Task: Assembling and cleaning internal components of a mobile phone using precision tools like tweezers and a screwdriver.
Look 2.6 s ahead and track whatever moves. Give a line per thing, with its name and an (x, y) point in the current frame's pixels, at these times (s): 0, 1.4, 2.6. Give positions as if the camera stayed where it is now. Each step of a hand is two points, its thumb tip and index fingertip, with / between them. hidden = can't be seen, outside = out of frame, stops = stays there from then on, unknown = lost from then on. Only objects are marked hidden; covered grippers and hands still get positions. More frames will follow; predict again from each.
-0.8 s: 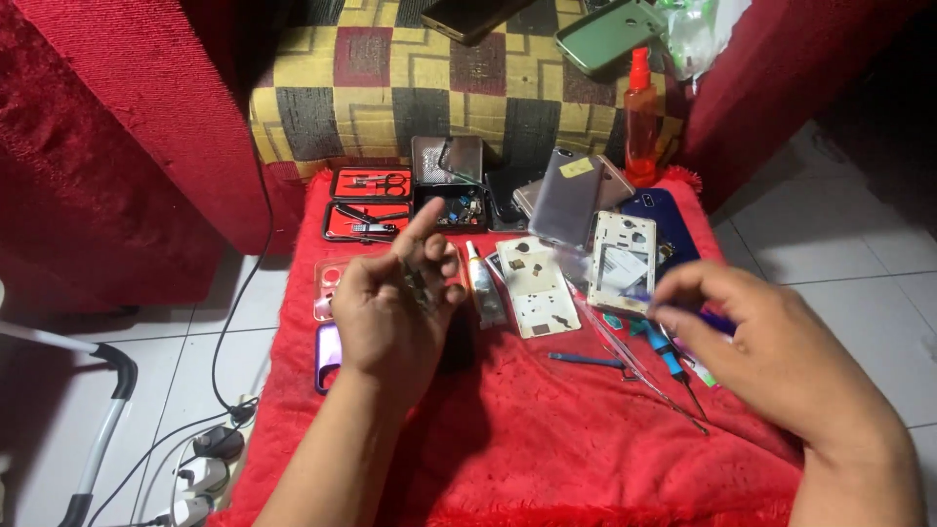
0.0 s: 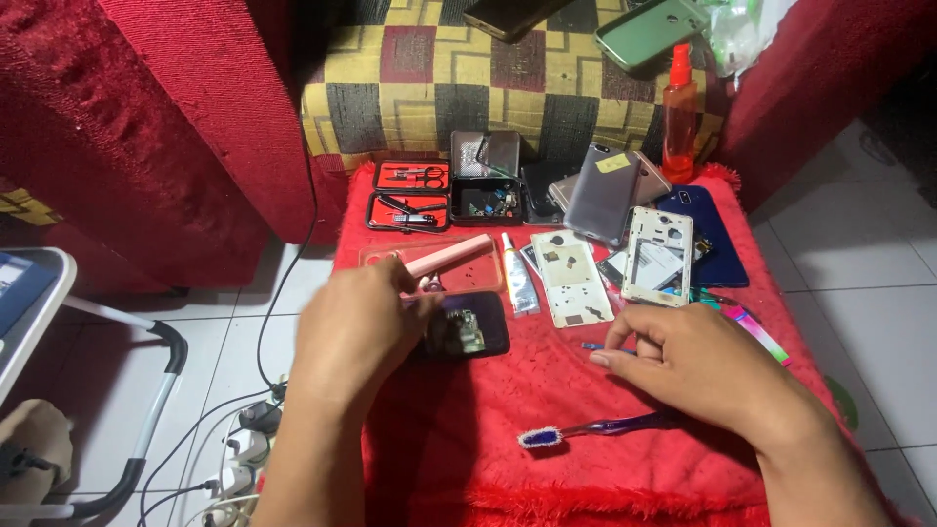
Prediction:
pink pen-shaped tool: (441, 259) (630, 277) (631, 263)
left hand: (431, 296)/(403, 296) (371, 239)/(365, 245) (389, 271)/(396, 271)
right hand: (598, 361)/(618, 370) (583, 279)/(591, 264) (600, 271)/(579, 257)

